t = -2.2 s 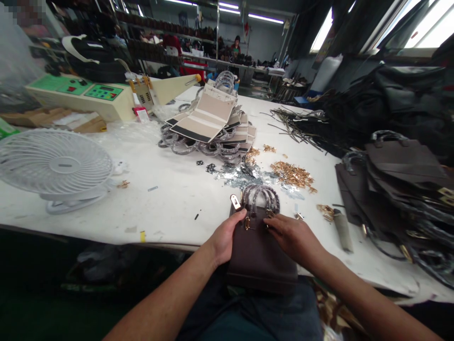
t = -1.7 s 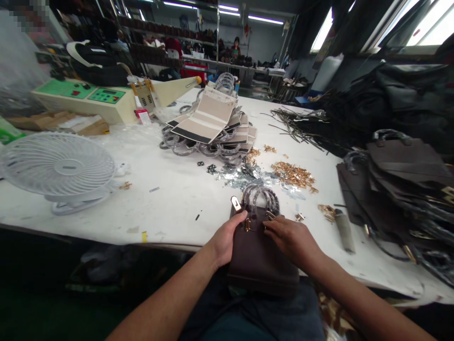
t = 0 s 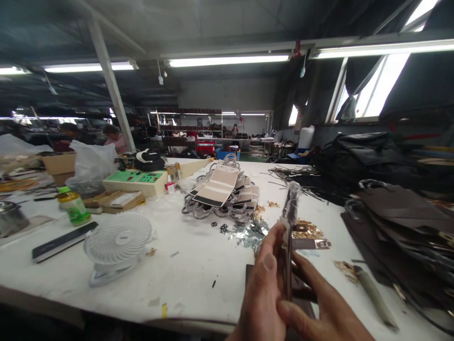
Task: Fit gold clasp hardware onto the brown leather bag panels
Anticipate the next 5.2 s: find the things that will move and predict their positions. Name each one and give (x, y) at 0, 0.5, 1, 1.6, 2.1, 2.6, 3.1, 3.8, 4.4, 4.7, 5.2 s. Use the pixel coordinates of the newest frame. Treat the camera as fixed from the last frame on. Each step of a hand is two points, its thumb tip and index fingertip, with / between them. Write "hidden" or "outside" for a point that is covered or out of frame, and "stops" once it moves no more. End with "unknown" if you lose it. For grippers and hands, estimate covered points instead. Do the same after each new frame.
brown leather bag panel with beige backing: (288, 270) (272, 243) (221, 184) stops
gold twist-lock clasp: (323, 278) (323, 278) (323, 278) (320, 272) (280, 284) (277, 285) stops
right hand: (284, 305)/(286, 247) (270, 190)/(265, 185) (251, 186)/(252, 185) (315, 272)/(312, 268) (284, 293)/(281, 287) (282, 287)/(283, 290) (286, 289)/(288, 296) (285, 289)/(280, 293) (287, 285)/(285, 296) (283, 292)/(280, 291) (283, 289)/(280, 292)

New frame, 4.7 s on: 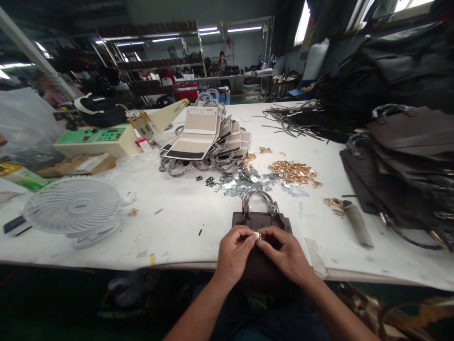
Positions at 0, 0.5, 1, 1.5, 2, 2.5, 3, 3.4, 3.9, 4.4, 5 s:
gold twist-lock clasp: (258, 236) (257, 235) (265, 229) (270, 233) (275, 231) (259, 228) (255, 228) (252, 228) (253, 228) (258, 224) (267, 217)
left hand: (256, 236)/(255, 238) (255, 238)/(256, 240) (244, 232)/(239, 217) (252, 229)/(242, 212) (248, 230)/(252, 225) (245, 231)/(250, 226) (245, 230)/(248, 225) (244, 230)/(248, 224) (245, 229)/(248, 225) (245, 229)/(250, 224) (249, 226)/(252, 221)
right hand: (260, 240)/(258, 238) (261, 237)/(259, 239) (268, 232)/(268, 232) (271, 232)/(271, 231) (277, 233)/(275, 227) (268, 232)/(260, 227) (263, 230)/(256, 227) (264, 230)/(254, 229) (264, 231)/(256, 231) (267, 227)/(258, 223) (273, 225)/(262, 223)

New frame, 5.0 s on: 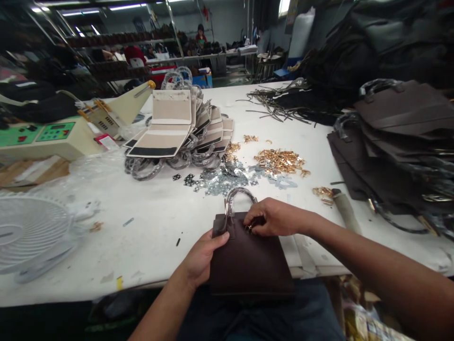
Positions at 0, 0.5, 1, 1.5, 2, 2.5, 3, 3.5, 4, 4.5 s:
brown leather bag panel with beige backing: (250, 253) (249, 256) (244, 264) (239, 265) (238, 266) (236, 267) (235, 269) (232, 272) (233, 271) (235, 266)
gold twist-lock clasp: (249, 226) (249, 231) (249, 232) (248, 235) (247, 238) (247, 236) stops
left hand: (230, 236)/(235, 227) (230, 237)/(236, 230) (229, 242)/(233, 233) (226, 243)/(231, 233) (226, 244)/(230, 234) (225, 245)/(230, 234) (225, 247)/(231, 236) (223, 249)/(229, 238) (221, 247)/(228, 237) (224, 244)/(229, 234)
right hand: (258, 230)/(246, 229) (254, 236)/(248, 237) (248, 238)/(244, 239) (246, 240)/(245, 240) (245, 243)/(246, 243) (245, 242)/(245, 242) (245, 239)/(245, 245) (243, 235)/(247, 240) (242, 244)/(243, 241) (244, 240)/(242, 242)

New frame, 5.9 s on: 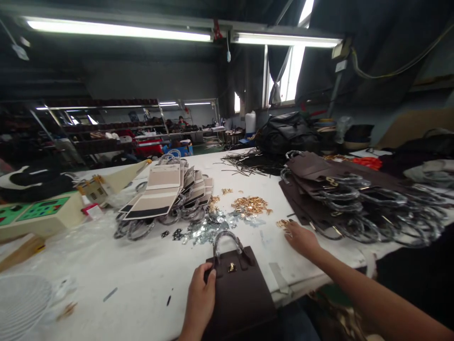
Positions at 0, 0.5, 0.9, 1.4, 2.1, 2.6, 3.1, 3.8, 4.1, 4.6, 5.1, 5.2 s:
brown leather bag panel with beige backing: (239, 294) (236, 295) (233, 295) (231, 298) (229, 299) (230, 299) (230, 300) (232, 298) (231, 299) (233, 298) (237, 294) (237, 294)
short brown strap with gold clasp plate: (286, 227) (269, 242) (190, 287) (194, 292) (196, 294) (196, 293) (198, 291) (196, 292) (196, 293) (197, 288) (217, 275) (217, 275)
left hand: (214, 269)/(213, 267) (213, 266)/(208, 279) (200, 281)/(197, 271) (197, 285)/(196, 270) (196, 288)/(193, 271) (199, 286)/(195, 272) (199, 288)/(194, 271) (198, 285)/(197, 282) (199, 287)/(200, 286) (201, 278)/(200, 277) (212, 280)/(202, 256) (217, 274)/(213, 252)
right hand: (287, 234)/(282, 227) (266, 242)/(263, 243) (217, 280)/(219, 283) (212, 284)/(213, 287) (210, 283)/(213, 285) (208, 288)/(209, 284) (208, 289)/(205, 290) (210, 291)/(209, 292) (208, 291)/(208, 297) (210, 289)/(205, 280) (274, 226)/(272, 222) (276, 224)/(272, 221)

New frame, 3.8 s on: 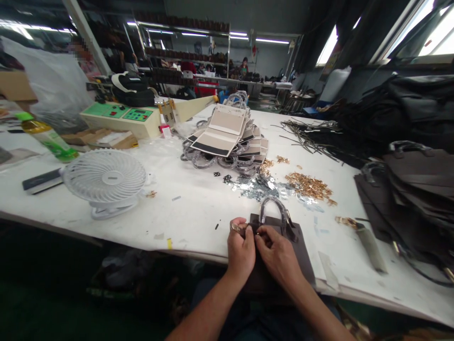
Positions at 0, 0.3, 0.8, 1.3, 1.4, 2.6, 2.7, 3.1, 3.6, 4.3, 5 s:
brown leather bag panel with beige backing: (278, 254) (278, 254) (281, 254) (288, 255) (288, 255) (282, 252) (281, 252) (282, 260) (284, 257) (290, 259) (291, 260)
short brown strap with gold clasp plate: (241, 229) (241, 230) (245, 228) (266, 228) (266, 228) (266, 228) (266, 228) hidden hidden hidden hidden
short brown strap with gold clasp plate: hidden hidden hidden hidden (340, 209) (333, 233) (314, 240) (289, 242) (314, 237) (335, 245) (335, 244)
left hand: (248, 226)/(246, 223) (249, 228)/(249, 227) (254, 223)/(249, 220) (263, 230)/(258, 205) (272, 228)/(275, 208) (299, 227)/(301, 223) (298, 226)/(299, 221) (327, 227)/(313, 221) (292, 244)/(287, 222) (299, 243)/(300, 228) (305, 241)/(308, 234)
right hand: (258, 237)/(256, 236) (257, 236)/(254, 239) (260, 235)/(256, 226) (340, 216)/(335, 210) (340, 215)/(334, 209) (329, 239)/(324, 232) (314, 244)/(311, 240) (295, 246)/(291, 246) (311, 236)/(307, 238) (318, 250)/(311, 241) (315, 250)/(309, 245)

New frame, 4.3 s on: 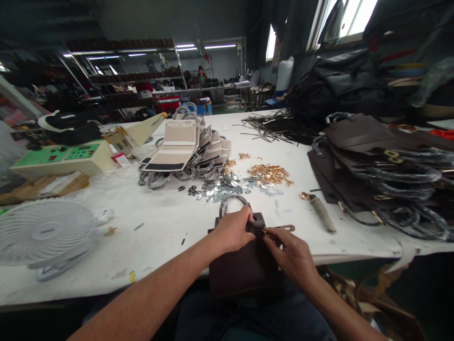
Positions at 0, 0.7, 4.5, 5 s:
brown leather bag panel with beige backing: (243, 256) (243, 256) (164, 144) (164, 144)
left hand: (251, 237)/(250, 222) (253, 234)/(254, 227) (214, 228)/(212, 220) (214, 232)/(210, 220)
right hand: (268, 238)/(264, 231) (265, 238)/(261, 235) (280, 213)/(270, 210) (273, 222)/(272, 211)

